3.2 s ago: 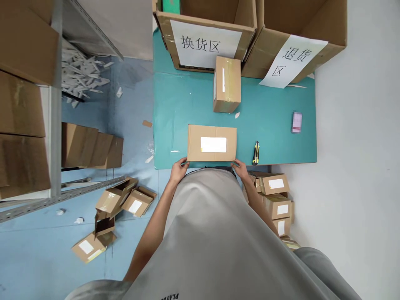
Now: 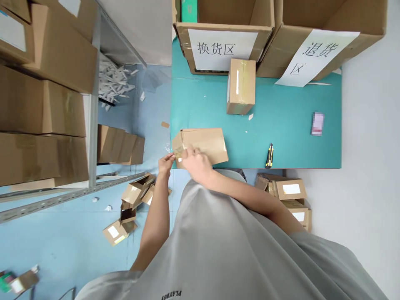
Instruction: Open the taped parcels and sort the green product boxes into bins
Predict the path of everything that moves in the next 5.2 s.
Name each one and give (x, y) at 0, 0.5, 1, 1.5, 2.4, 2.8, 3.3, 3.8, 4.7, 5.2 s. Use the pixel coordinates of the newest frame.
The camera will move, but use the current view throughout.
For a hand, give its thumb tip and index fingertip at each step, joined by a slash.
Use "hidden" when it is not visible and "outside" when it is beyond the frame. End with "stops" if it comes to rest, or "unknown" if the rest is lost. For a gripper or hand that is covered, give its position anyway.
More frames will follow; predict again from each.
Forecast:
long taped cardboard parcel: (201, 147) (223, 145) (219, 138) (218, 138) (229, 146) (221, 150) (221, 148) (221, 148) (230, 146) (236, 143)
small taped cardboard parcel: (241, 86) (241, 86) (241, 86) (241, 86) (241, 86) (241, 86) (240, 85) (254, 86) (253, 73) (253, 73)
yellow and black utility knife: (269, 156) (269, 156) (269, 156) (269, 156) (269, 156) (269, 156) (269, 156) (269, 156) (267, 150) (243, 143)
left hand: (179, 151)/(178, 153) (203, 147)/(199, 145) (197, 158)/(197, 154) (197, 153)/(195, 151) (236, 150)/(235, 147) (197, 147)/(197, 146) (226, 101)/(221, 96) unknown
right hand: (187, 156)/(184, 156) (247, 144)/(246, 144) (243, 157)/(242, 157) (239, 155)/(240, 156) (255, 152)/(257, 158) (245, 150)/(245, 153) (246, 100)/(249, 100) (244, 101)/(248, 102) (266, 146)/(269, 144) (243, 147)/(240, 138)

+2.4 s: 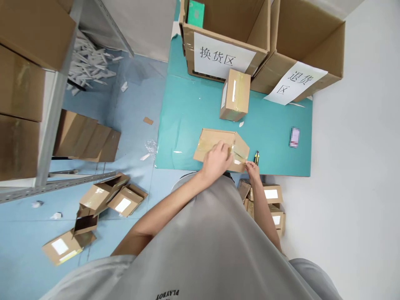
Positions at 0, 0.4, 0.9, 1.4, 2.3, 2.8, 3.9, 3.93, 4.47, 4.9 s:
long taped cardboard parcel: (222, 149) (213, 153) (213, 151) (213, 151) (222, 150) (228, 147) (227, 145) (227, 145) (230, 148) (215, 147)
small taped cardboard parcel: (235, 95) (235, 95) (237, 95) (247, 97) (248, 86) stops
yellow and black utility knife: (256, 158) (256, 158) (256, 158) (256, 158) (254, 157) (236, 148) (231, 148) (235, 148) (267, 150) (255, 154)
left hand: (230, 153)/(229, 151) (189, 148)/(189, 147) (222, 107)/(217, 102) unknown
right hand: (245, 158)/(245, 163) (236, 155)/(235, 157) (239, 108)/(242, 109) (237, 109)/(240, 111) (254, 153)/(256, 151) (236, 151)/(232, 143) (231, 149)/(226, 147) (236, 150)/(232, 147) (271, 153)/(262, 149) (252, 148)/(252, 150)

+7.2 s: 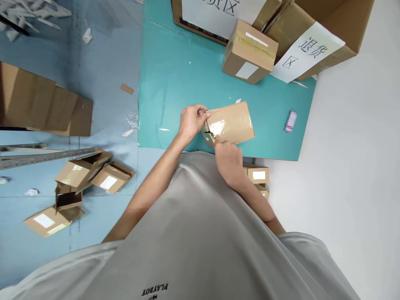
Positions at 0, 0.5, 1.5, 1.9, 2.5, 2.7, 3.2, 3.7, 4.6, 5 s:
long taped cardboard parcel: (229, 125) (229, 123) (228, 126) (226, 128) (224, 126) (223, 126) (223, 127) (224, 131) (211, 126) (237, 130)
yellow and black utility knife: (214, 138) (212, 136) (263, 128) (247, 149) (247, 136) (248, 133) (248, 136) (246, 148) (237, 135) (263, 131)
left hand: (208, 114)/(208, 111) (207, 113)/(206, 110) (209, 112)/(206, 111) (234, 126)/(239, 116) (242, 135)/(248, 129) (242, 135)/(247, 129) (241, 135)/(244, 130) (241, 136)/(245, 132) (200, 122)/(190, 113) (213, 120)/(209, 119)
right hand: (220, 146)/(217, 136) (220, 147)/(216, 138) (261, 132)/(262, 125) (248, 147)/(247, 145) (247, 140)/(248, 136) (249, 137)/(248, 134) (250, 141)/(247, 139) (248, 151)/(245, 149) (233, 127)/(232, 132) (259, 128)/(255, 133)

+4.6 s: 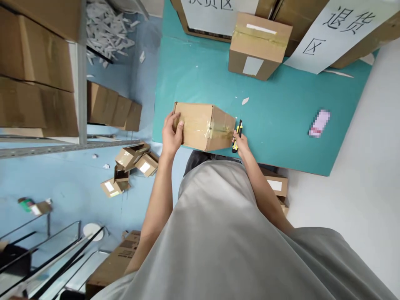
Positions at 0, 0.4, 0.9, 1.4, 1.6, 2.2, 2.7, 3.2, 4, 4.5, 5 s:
long taped cardboard parcel: (204, 127) (236, 132) (227, 132) (225, 133) (224, 132) (226, 133) (228, 134) (217, 130) (223, 127) stops
yellow and black utility knife: (238, 137) (268, 134) (244, 132) (211, 132) (209, 129) (209, 129) (263, 141) (267, 142) (251, 127) (204, 133) (199, 131)
left hand: (184, 122)/(181, 113) (209, 120)/(210, 119) (209, 135)/(208, 124) (206, 137)/(209, 125) (206, 136)/(209, 125) (205, 134)/(208, 124) (206, 135)/(208, 124) (192, 129)/(194, 118) (202, 116)/(204, 108) (205, 114)/(209, 106) (205, 114)/(208, 106)
right hand: (233, 128)/(233, 133) (261, 130)/(259, 136) (241, 135)/(243, 130) (210, 135)/(214, 131) (212, 132)/(212, 130) (214, 130)/(213, 132) (268, 144)/(263, 144) (257, 143)/(259, 146) (242, 125)/(251, 127) (200, 138)/(208, 127) (196, 136)/(205, 126)

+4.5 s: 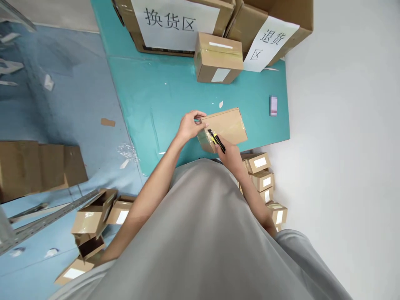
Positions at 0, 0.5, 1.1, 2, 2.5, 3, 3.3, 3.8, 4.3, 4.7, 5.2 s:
yellow and black utility knife: (217, 140) (212, 141) (221, 148) (216, 144) (212, 140) (220, 147) (228, 145) (252, 135) (249, 138) (252, 136) (250, 129)
left hand: (207, 125)/(206, 117) (207, 125)/(205, 117) (205, 119)/(202, 114) (206, 118)/(203, 115) (207, 122)/(207, 119) (210, 119)/(207, 120) (212, 120)/(204, 119) (222, 155)/(212, 138) (231, 142)/(223, 128) (245, 138)/(246, 131) (244, 137)/(246, 130)
right hand: (218, 145)/(216, 135) (214, 145)/(212, 134) (222, 154)/(218, 142) (221, 149)/(215, 137) (221, 150)/(215, 143) (226, 153)/(219, 146) (233, 153)/(226, 142) (242, 134)/(244, 137) (242, 139)/(244, 142) (251, 139)/(248, 132) (251, 136)/(250, 131)

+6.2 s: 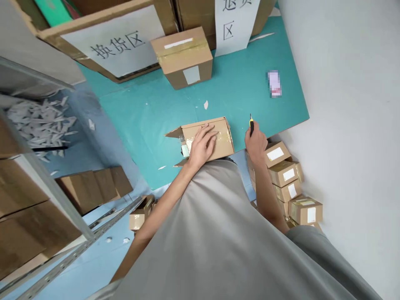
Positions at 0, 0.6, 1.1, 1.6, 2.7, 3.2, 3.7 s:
long taped cardboard parcel: (205, 140) (205, 141) (206, 141) (208, 140) (207, 138) (221, 132) (200, 142)
yellow and black utility knife: (251, 127) (243, 128) (243, 128) (243, 128) hidden hidden hidden
left hand: (215, 138)/(219, 133) (159, 157)/(159, 154) (177, 147)/(182, 150) (184, 148)/(183, 149) (186, 151)/(185, 147) (188, 140)/(195, 142) (170, 146)/(174, 148)
right hand: (250, 131)/(254, 123) (230, 137)/(228, 136) (227, 141)/(229, 136) (231, 141)/(231, 136) (226, 129)/(233, 123) (254, 120)/(254, 123) (232, 123)/(232, 122)

